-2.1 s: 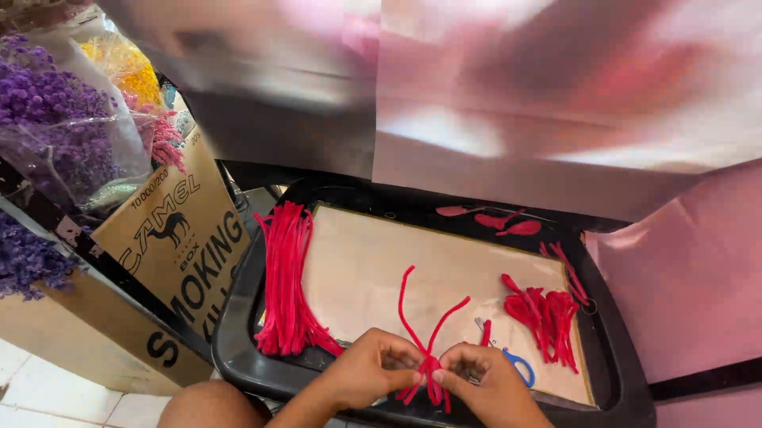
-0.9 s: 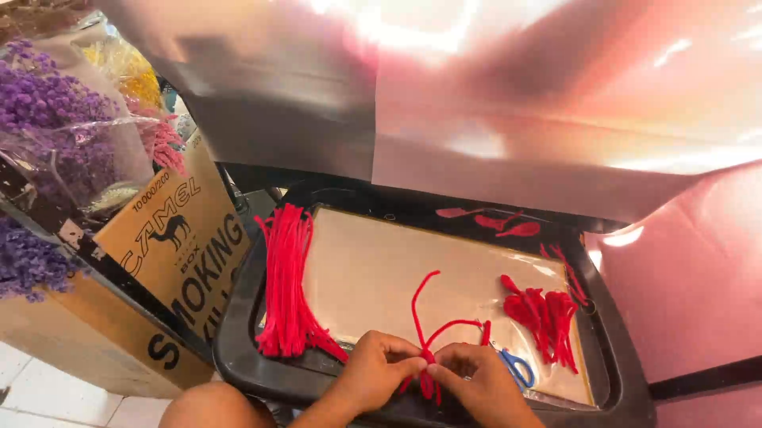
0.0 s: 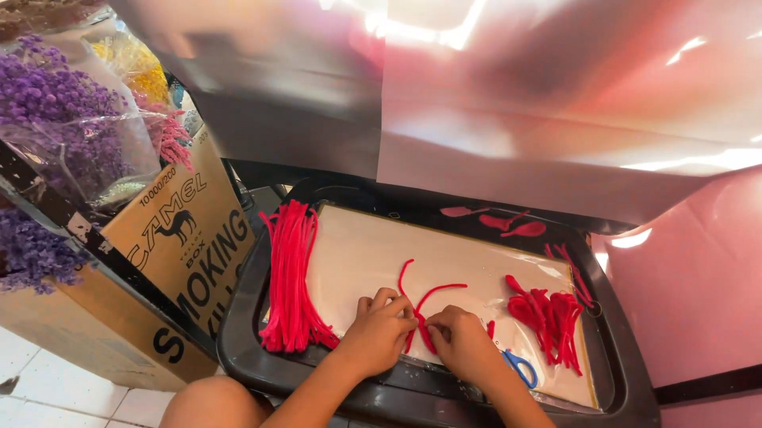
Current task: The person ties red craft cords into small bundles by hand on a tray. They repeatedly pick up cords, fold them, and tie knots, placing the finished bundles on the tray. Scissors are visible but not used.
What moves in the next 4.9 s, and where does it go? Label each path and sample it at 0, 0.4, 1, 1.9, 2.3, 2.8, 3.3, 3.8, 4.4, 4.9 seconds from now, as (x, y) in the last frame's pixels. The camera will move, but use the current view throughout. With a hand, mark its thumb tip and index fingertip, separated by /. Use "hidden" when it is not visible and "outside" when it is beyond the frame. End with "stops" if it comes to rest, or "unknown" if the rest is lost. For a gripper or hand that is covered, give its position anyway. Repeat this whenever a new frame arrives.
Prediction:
left hand: (405, 331)/(408, 336) (415, 329)/(420, 332) (411, 351)/(419, 329) (423, 345)/(428, 336) (420, 342)/(431, 339) (423, 341)/(432, 336) (416, 350)/(431, 332) (418, 342)/(424, 344) (407, 342)/(418, 330) (417, 330)/(422, 335)
right hand: (433, 330)/(422, 331) (429, 340)/(426, 341) (447, 378)/(433, 349) (443, 376)/(428, 348) (443, 378)/(428, 347) (442, 379)/(430, 348) (446, 376)/(437, 350) (431, 317)/(415, 302) (433, 327)/(427, 327) (425, 343)/(432, 334)

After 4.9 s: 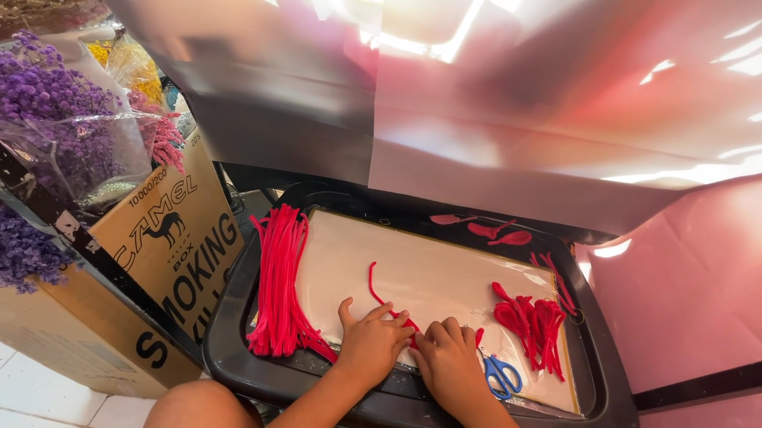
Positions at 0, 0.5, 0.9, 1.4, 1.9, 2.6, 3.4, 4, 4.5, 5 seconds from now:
left hand: (406, 337)/(411, 341) (408, 338)/(409, 336) (406, 338)/(409, 333) (406, 333)/(406, 330) (405, 335)/(405, 326) (406, 333)/(404, 333) (373, 322)/(384, 322) (373, 328)/(394, 325) (377, 323)/(395, 318) (390, 322)/(388, 325)
right hand: (414, 350)/(420, 341) (415, 349)/(413, 346) (416, 346)/(415, 327) (415, 349)/(414, 337) (419, 358)/(411, 346) (412, 348)/(418, 350) (411, 345)/(420, 350) stops

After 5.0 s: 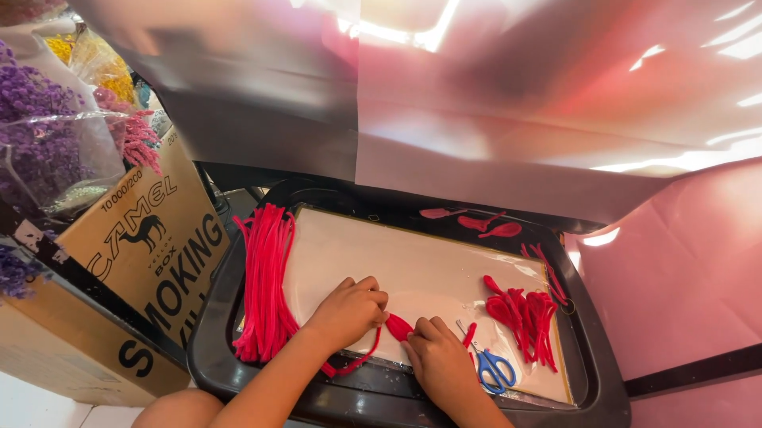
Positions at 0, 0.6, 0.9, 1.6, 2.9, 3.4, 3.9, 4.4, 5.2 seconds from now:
red pipe cleaner petal: (400, 328) (403, 329) (403, 333) (404, 335) (407, 339) (406, 338) (411, 339) (410, 338) (395, 335)
left hand: (381, 319)/(379, 322) (381, 328)/(383, 337) (376, 331)/(382, 341) (378, 338)/(383, 347) (400, 342)/(396, 344) (406, 369)/(407, 327) (424, 391)/(410, 330) (423, 391)/(409, 329) (352, 296)/(360, 285)
right hand: (401, 343)/(414, 352) (403, 344)/(416, 350) (410, 341)/(407, 339) (403, 351)/(410, 350) (418, 349)/(408, 346) (416, 351)/(409, 347) (420, 350)/(417, 336) (415, 346)/(416, 339) (427, 348)/(419, 338)

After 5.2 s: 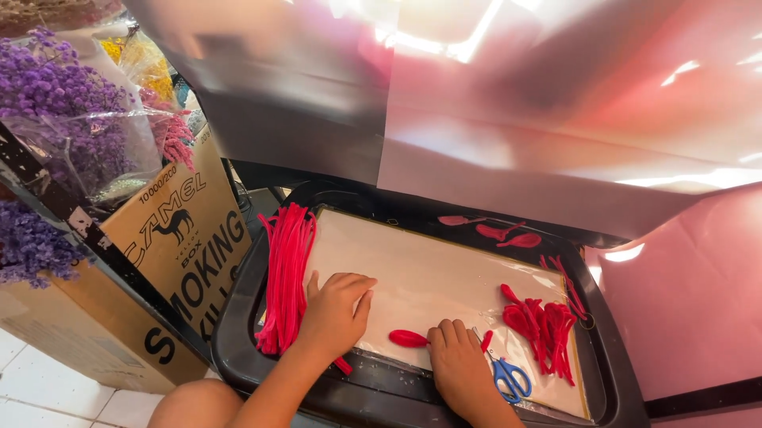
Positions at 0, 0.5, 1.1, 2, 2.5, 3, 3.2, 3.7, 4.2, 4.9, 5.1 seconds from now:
red pipe cleaner petal: (411, 339) (418, 346) (417, 353) (431, 366) (433, 344) (446, 352) (440, 344) (443, 371) (446, 371) (444, 345) (440, 338)
left hand: (372, 296)/(379, 287) (413, 351)/(405, 362) (408, 349)/(397, 370) (414, 367)/(406, 391) (426, 348)/(423, 368) (443, 354)/(449, 381) (433, 343)/(441, 367) (443, 365)/(439, 391) (446, 372)/(442, 392) (438, 349)/(447, 367) (429, 340)/(420, 361)
right hand: (442, 354)/(435, 344) (425, 349)/(424, 346) (427, 353)/(426, 356) (435, 358)/(433, 365) (446, 353)/(438, 352) (451, 357)/(447, 370) (444, 355)/(444, 360) (440, 366)/(441, 373) (444, 358)/(450, 365) (446, 351)/(440, 351) (443, 341)/(437, 353)

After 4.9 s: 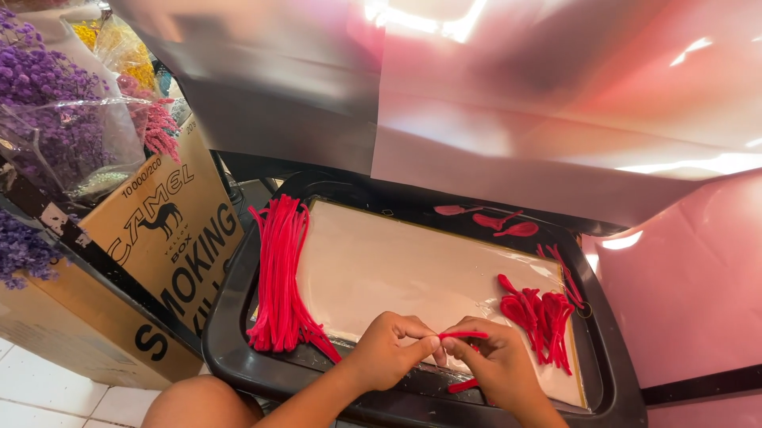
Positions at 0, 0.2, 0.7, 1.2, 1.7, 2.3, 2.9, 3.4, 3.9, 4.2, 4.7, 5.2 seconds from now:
red pipe cleaner petal: (442, 338) (438, 330) (434, 336) (429, 345) (436, 347) (434, 313) (448, 335) (442, 335) (438, 345) (437, 338) (431, 347) (434, 344)
left hand: (436, 341)/(445, 360) (427, 333)/(418, 354) (433, 335)/(424, 360) (434, 343)/(422, 370) (411, 347)/(413, 354) (429, 330)/(420, 296) (450, 353)/(438, 380) (443, 352)/(445, 368) stops
right hand: (444, 343)/(438, 343) (440, 333)/(434, 345) (442, 338)/(440, 340) (437, 337)/(436, 342) (432, 343)/(440, 358) (452, 330)/(448, 333) (442, 346)/(433, 333) (447, 330)/(448, 338) (447, 340)/(440, 320) (450, 336)/(462, 345) (441, 344)/(434, 336) (447, 334)/(460, 354)

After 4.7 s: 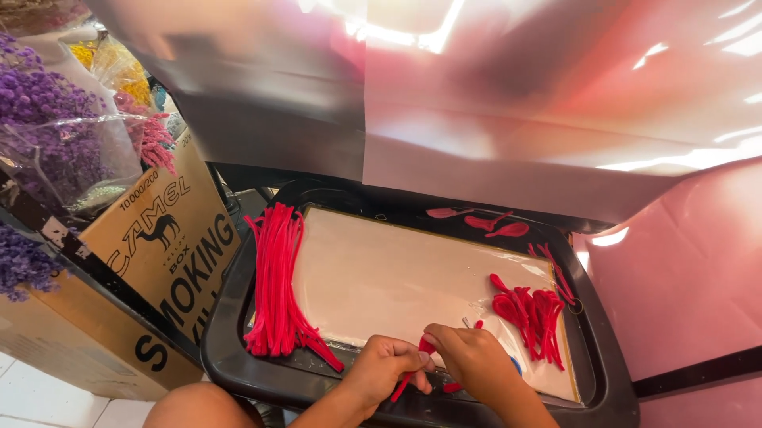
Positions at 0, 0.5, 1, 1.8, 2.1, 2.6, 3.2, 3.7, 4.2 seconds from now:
red pipe cleaner petal: (426, 347) (429, 343) (432, 345) (549, 308) (541, 308) hidden hidden hidden hidden
single red pipe cleaner: hidden hidden hidden hidden hidden hidden (286, 251) (400, 307) (443, 316)
small bunch of red pipe cleaners: hidden hidden hidden hidden hidden hidden (290, 257) (395, 301) (328, 275)
left hand: (430, 357)/(434, 369) (434, 354)/(439, 368) (436, 356)/(441, 371) (404, 315)/(404, 332) (314, 268)/(298, 263) (279, 296)/(287, 292) (293, 261)/(296, 275) (404, 312)/(407, 314) (342, 278)/(332, 282)
right hand: (436, 344)/(429, 335) (441, 333)/(454, 352) (440, 336)/(436, 345) (543, 309)/(539, 308) (546, 292)/(551, 286) (538, 293)/(536, 296) (534, 294)/(529, 296) (418, 341)/(417, 347) (447, 326)/(439, 321)

